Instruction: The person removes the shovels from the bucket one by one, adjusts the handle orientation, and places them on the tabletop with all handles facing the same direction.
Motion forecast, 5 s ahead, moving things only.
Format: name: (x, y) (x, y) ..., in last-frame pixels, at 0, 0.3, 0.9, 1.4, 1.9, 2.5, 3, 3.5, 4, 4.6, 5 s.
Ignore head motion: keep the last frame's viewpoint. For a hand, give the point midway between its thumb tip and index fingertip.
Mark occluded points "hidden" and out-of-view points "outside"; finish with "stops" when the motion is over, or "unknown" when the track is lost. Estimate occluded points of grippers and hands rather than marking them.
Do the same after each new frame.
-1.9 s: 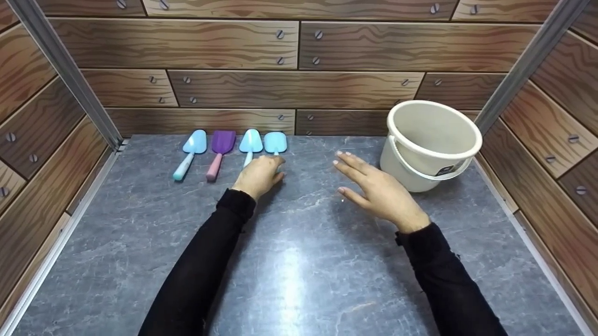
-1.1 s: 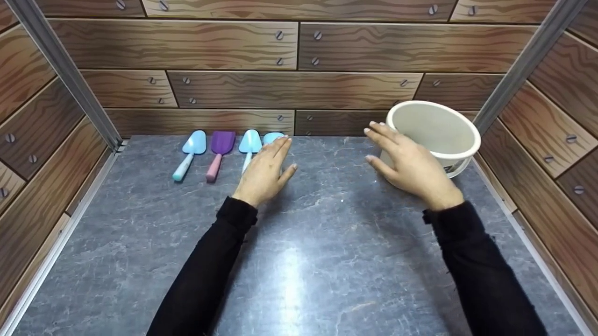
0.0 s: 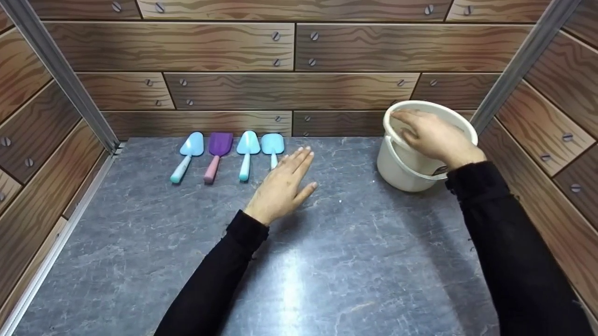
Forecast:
light blue square shovel with teal-tipped handle: hidden hidden hidden hidden (401, 134) (426, 131) (431, 126) (433, 111) (434, 102) (415, 95) (395, 100)
left hand: (323, 173) (330, 180) (336, 184) (336, 184) (335, 183) (334, 183) (334, 182) (331, 181) (329, 179) (330, 169) (333, 159)
right hand: (400, 131) (404, 137) (405, 151) (398, 145) (402, 145) (423, 132) (431, 113) (436, 101) (438, 95) (426, 95) (411, 102)

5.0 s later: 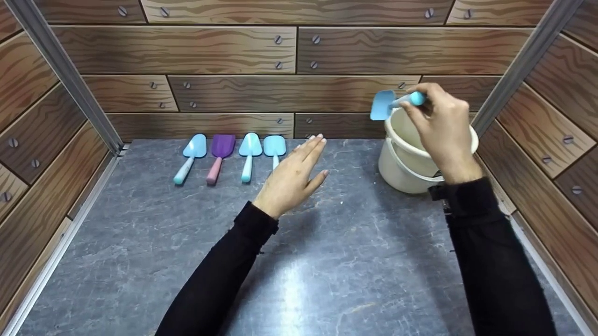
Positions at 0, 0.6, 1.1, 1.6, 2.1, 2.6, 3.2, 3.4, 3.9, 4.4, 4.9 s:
light blue square shovel with teal-tipped handle: (395, 103) (358, 119) (341, 132) (341, 139) (337, 141) (325, 150) (314, 157) (312, 157) (306, 156) (299, 149) (305, 157)
left hand: (334, 160) (342, 145) (353, 142) (351, 146) (343, 149) (333, 157) (320, 166) (318, 166) (316, 165) (315, 153) (320, 163)
right hand: (411, 104) (381, 119) (363, 132) (357, 139) (355, 145) (351, 169) (353, 180) (353, 181) (353, 184) stops

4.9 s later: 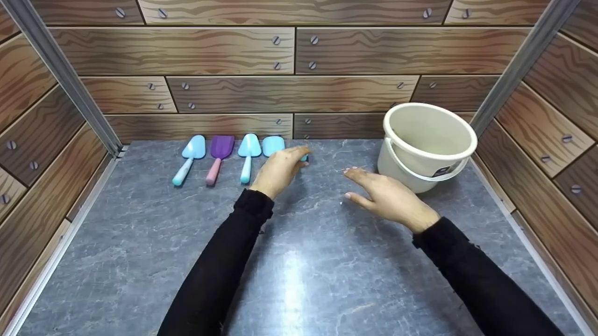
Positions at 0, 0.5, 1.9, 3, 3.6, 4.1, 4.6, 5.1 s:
left hand: (319, 164) (316, 182) (321, 168) (332, 181) (340, 188) stops
right hand: (353, 188) (351, 189) (365, 157) (395, 129) (405, 138) (401, 152) stops

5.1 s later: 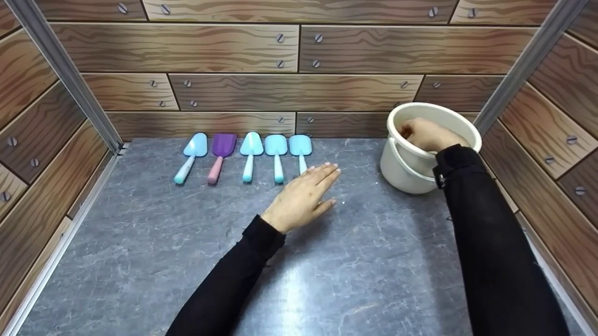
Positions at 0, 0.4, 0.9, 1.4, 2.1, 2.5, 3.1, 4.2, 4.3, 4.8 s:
bright green shovel with wooden handle: hidden (402, 127) (407, 128) (408, 117) (421, 104) (420, 95) (409, 92) (364, 128) (360, 131) (345, 147)
left hand: (346, 190) (346, 189) (345, 188) (345, 188) (344, 189) (344, 188) (340, 184) (330, 182) (328, 182) (321, 184)
right hand: (405, 150) (409, 137) (412, 125) (414, 110) (430, 88) (432, 86) (424, 95) (377, 142) (373, 147) (356, 162)

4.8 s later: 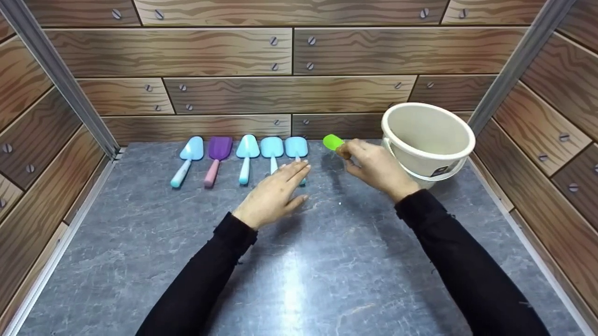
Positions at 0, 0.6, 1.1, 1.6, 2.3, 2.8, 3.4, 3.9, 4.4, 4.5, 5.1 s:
bright green shovel with wooden handle: (340, 147) (330, 156) (326, 157) stops
left hand: (317, 185) (312, 201) (307, 200) (308, 200) (314, 195) (321, 186) (330, 189) stops
right hand: (352, 162) (342, 173) (336, 176) (333, 182) (337, 149) (380, 116) (406, 138) (394, 146) (392, 149) (393, 150) (404, 141)

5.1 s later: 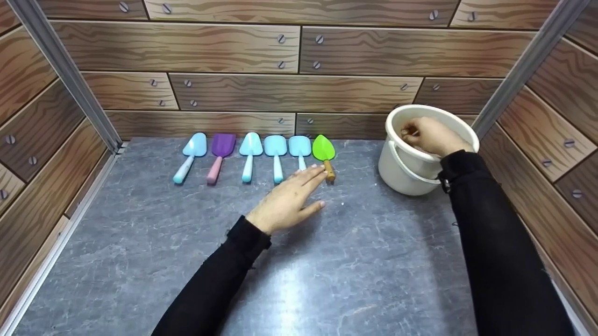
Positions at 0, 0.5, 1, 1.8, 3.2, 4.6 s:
pale green shovel with wooden handle: (411, 136) (412, 129) (419, 119) (405, 102) (331, 180) (322, 204)
left hand: (334, 191) (333, 191) (332, 190) (327, 189) (313, 208) (319, 198)
right hand: (409, 143) (414, 125) (421, 110) (414, 114) (345, 201) (355, 176)

